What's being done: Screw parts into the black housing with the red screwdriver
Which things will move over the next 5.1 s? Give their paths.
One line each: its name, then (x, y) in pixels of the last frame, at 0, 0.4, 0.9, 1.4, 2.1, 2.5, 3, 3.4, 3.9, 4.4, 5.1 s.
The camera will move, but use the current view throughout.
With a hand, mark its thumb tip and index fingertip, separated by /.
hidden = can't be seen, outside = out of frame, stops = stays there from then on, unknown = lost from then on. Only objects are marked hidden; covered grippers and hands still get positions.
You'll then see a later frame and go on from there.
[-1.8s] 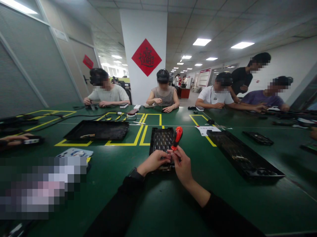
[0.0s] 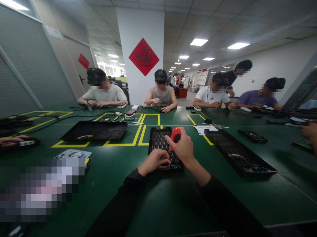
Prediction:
left hand: (172, 162)/(169, 161) (155, 143)/(157, 141) (151, 143)/(151, 140) stops

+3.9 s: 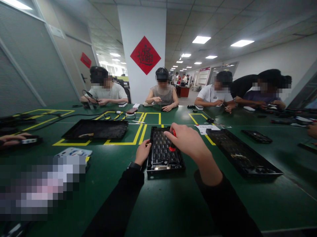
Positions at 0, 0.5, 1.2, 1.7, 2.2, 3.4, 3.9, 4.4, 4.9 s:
red and black screwdriver: (172, 145) (173, 146) (170, 143) (170, 141) (173, 139) (176, 140) (178, 140) (179, 142) (181, 142)
left hand: (151, 143)/(151, 140) (151, 143)/(152, 140) (151, 143)/(151, 139) (151, 143)/(151, 140) (151, 143)/(151, 140) (151, 143)/(151, 140) (151, 143)/(151, 140) (151, 143)/(152, 140) (165, 151)/(167, 157)
right hand: (169, 133)/(173, 133) (172, 131)/(174, 133) (168, 134)/(171, 131) (170, 138)/(170, 131) (170, 144)/(170, 137) (173, 145)/(174, 138) (172, 144)/(175, 136) (174, 145)/(174, 137) (176, 143)/(177, 135)

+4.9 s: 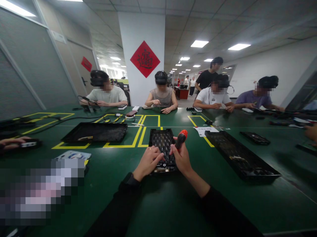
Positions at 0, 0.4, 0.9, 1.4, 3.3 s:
red and black screwdriver: (178, 144) (178, 144) (186, 142) (159, 134) (143, 147)
black plastic housing: (163, 151) (163, 151) (163, 151) (163, 151) (228, 142)
small brass-coloured bracket: (161, 170) (161, 170) (161, 170) (161, 170) (242, 158)
left hand: (163, 154)/(165, 160) (167, 159)/(169, 166) (166, 156)/(167, 162) (158, 146)/(158, 154) (231, 166)/(227, 157)
right hand: (173, 146)/(174, 138) (174, 145)/(175, 138) (183, 141)/(183, 138) (174, 140)/(172, 137) (243, 139)/(243, 143)

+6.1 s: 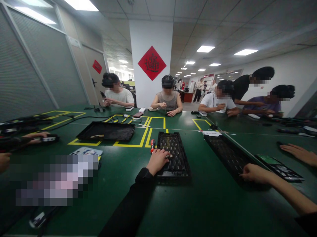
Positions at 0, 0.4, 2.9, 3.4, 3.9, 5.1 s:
small brass-coloured bracket: hidden hidden (250, 180) (248, 179) (250, 180) (248, 172)
right hand: (241, 175)/(245, 178) (241, 175)/(245, 179) (249, 171)/(248, 170) (254, 176)/(257, 179) (255, 169)/(258, 171) (250, 171)/(249, 174)

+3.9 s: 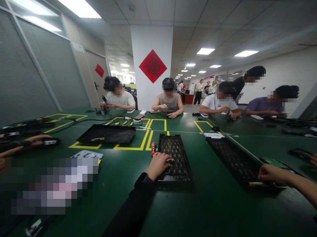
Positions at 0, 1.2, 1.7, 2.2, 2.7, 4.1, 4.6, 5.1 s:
small brass-coloured bracket: (256, 184) (254, 176) (245, 171) (235, 165) stops
small brass-coloured bracket: (170, 160) (171, 160) (174, 160) (172, 159) (169, 166) (168, 172) stops
left hand: (170, 165)/(172, 158) (169, 162)/(172, 159) (172, 164)/(175, 157) (170, 160)/(169, 151) (157, 152)/(155, 144) (158, 152)/(158, 147) stops
right hand: (261, 173)/(265, 175) (256, 175)/(255, 178) (216, 153)/(214, 151) (172, 162)/(172, 159) (170, 170)/(170, 167) (170, 172)/(170, 171) stops

